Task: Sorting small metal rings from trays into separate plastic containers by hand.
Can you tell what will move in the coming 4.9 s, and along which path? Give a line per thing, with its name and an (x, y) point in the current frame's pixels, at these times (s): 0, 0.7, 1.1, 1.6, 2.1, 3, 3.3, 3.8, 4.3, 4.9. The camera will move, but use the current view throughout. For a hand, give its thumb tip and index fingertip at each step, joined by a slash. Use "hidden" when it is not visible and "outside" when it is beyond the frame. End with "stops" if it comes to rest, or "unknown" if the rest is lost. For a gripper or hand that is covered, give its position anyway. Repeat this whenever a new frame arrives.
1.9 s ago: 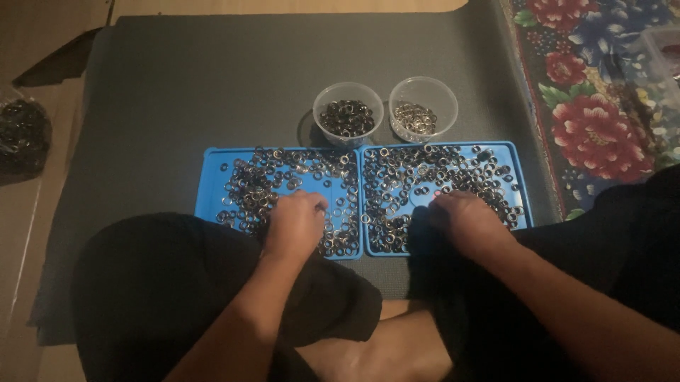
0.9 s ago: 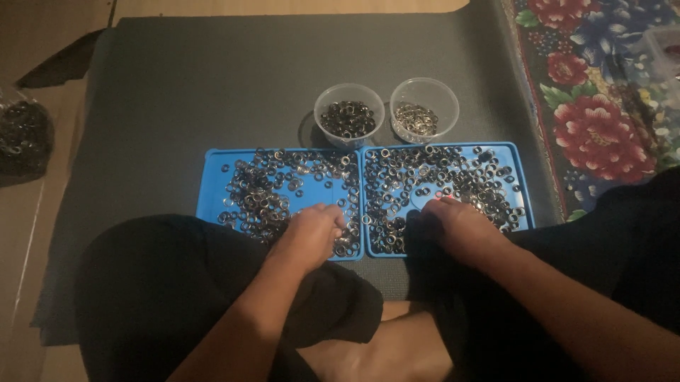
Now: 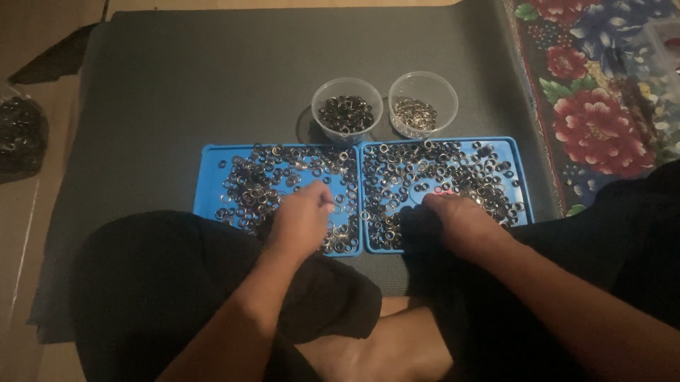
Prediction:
left hand: (330, 210)/(329, 207) (315, 207)/(312, 206) (304, 196)/(301, 195) (337, 228)/(334, 216) (335, 225)/(332, 219) (339, 227)/(340, 215) (336, 224)/(344, 216) (329, 210)/(330, 203) (322, 212)/(319, 205) (322, 214)/(321, 206)
right hand: (442, 227)/(426, 213) (448, 215)/(437, 208) (458, 203)/(449, 195) (441, 223)/(418, 212) (443, 216)/(418, 209) (441, 227)/(410, 206) (435, 222)/(414, 210) (435, 212)/(420, 206) (448, 200)/(434, 196) (442, 207)/(427, 201)

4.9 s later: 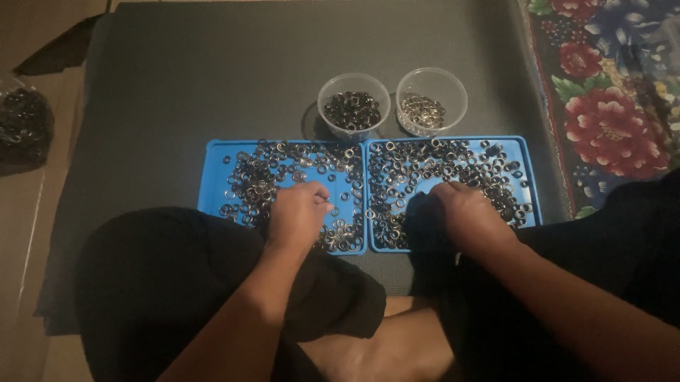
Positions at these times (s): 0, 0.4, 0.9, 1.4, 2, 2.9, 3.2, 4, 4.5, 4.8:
small bunch of silver metal rings: (320, 198) (317, 195) (310, 192) (302, 190) (312, 192) (306, 183) (305, 185) (318, 188) (319, 189) (310, 181)
left hand: (327, 208)/(326, 200) (323, 203)/(322, 197) (312, 201)/(308, 195) (311, 189)/(306, 187) (323, 199)/(322, 194) (318, 187)/(314, 185) (319, 192)/(315, 185) (324, 190)/(320, 190) (334, 194)/(327, 188) (320, 186)/(321, 181)
right hand: (449, 203)/(434, 197) (462, 197)/(456, 189) (464, 205)/(453, 198) (457, 207)/(454, 203) (455, 213)/(448, 205) (459, 204)/(448, 193) (458, 194)/(449, 184) (456, 202)/(451, 194) stops

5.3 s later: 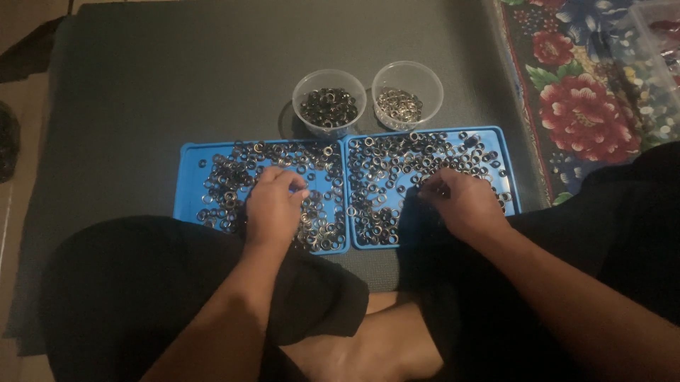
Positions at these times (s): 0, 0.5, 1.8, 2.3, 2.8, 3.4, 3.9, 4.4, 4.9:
small bunch of silver metal rings: (294, 189) hidden (380, 109) hidden hidden hidden hidden hidden hidden
small bunch of silver metal rings: (439, 191) (430, 189) hidden hidden (438, 92) hidden hidden hidden hidden
left hand: (306, 195)/(303, 191) (304, 194)/(297, 189) (396, 113)/(390, 112) (372, 151)/(359, 150) (316, 188)/(308, 193) (335, 218)/(331, 201) (336, 217)/(339, 229) (340, 234)/(330, 226) (319, 203)/(322, 194)
right hand: (434, 198)/(428, 191) (435, 199)/(425, 188) (435, 197)/(433, 196) (428, 189)/(427, 184) (426, 95)/(428, 79) (402, 217)/(386, 189) (406, 221)/(394, 200) (409, 200)/(400, 197) (417, 199)/(407, 193)

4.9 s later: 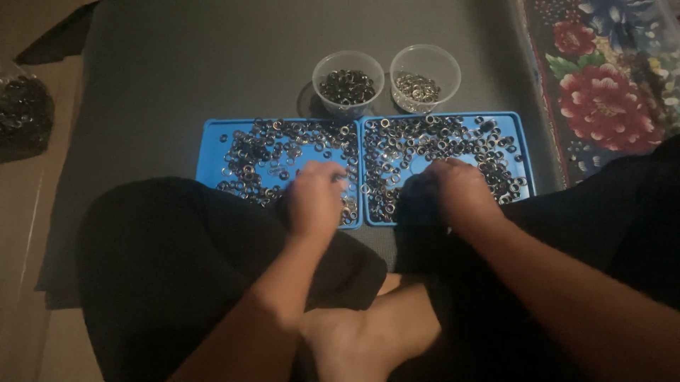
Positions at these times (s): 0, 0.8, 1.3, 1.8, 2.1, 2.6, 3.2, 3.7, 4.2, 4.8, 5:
left hand: (339, 185)/(342, 176) (306, 171)/(301, 171) (314, 172)/(311, 169) (309, 176)/(300, 168) (312, 173)/(309, 175) (331, 173)/(325, 172) (335, 177)/(313, 168) (312, 170)/(312, 168) (327, 180)/(322, 181) (335, 185)/(321, 173) (333, 185)/(322, 179)
right hand: (437, 185)/(426, 178) (443, 182)/(439, 171) (445, 183)/(441, 171) (445, 183)/(442, 171) (444, 184)/(441, 174) stops

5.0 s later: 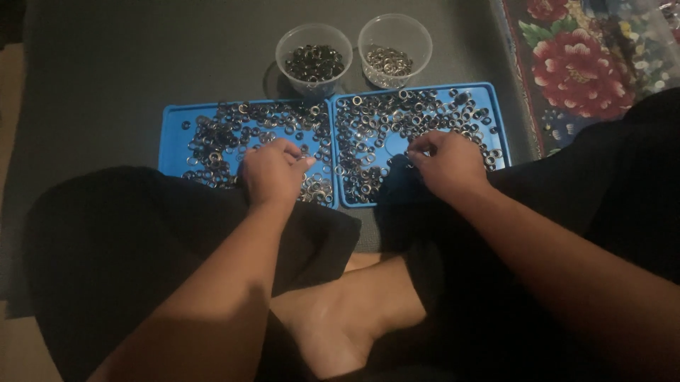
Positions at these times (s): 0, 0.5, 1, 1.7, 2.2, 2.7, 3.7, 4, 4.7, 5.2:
left hand: (308, 165)/(297, 159) (312, 163)/(303, 159) (314, 164)/(311, 165) (324, 175)/(315, 166) (322, 162)/(315, 162) (320, 156)/(316, 153) (310, 158)/(306, 150) (306, 158)/(304, 153) (309, 158)/(305, 154) (304, 156)/(304, 153)
right hand: (418, 159)/(414, 149) (417, 179)/(406, 155) (429, 160)/(414, 154) (417, 173)/(407, 162) (418, 167)/(410, 155) (423, 150)/(416, 135) (414, 161)/(400, 152) (410, 165)/(402, 161) (411, 172)/(406, 160) (411, 178)/(402, 162)

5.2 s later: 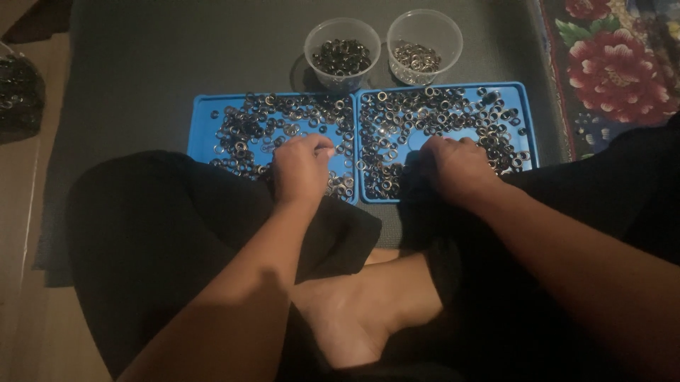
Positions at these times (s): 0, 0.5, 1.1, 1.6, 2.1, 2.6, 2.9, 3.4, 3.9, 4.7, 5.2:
pinch of small metal rings: (322, 150) hidden hidden hidden (332, 157) (340, 157) hidden hidden hidden (347, 164) (347, 165)
left hand: (328, 152)/(328, 149) (335, 164)/(326, 152) (344, 166)/(339, 166) (324, 153)/(321, 152) (341, 158)/(337, 155) (345, 165)/(344, 158) (343, 172)/(338, 164) (328, 159)/(325, 159) (344, 174)/(345, 171) (355, 172)/(351, 171) (350, 172)/(348, 169)

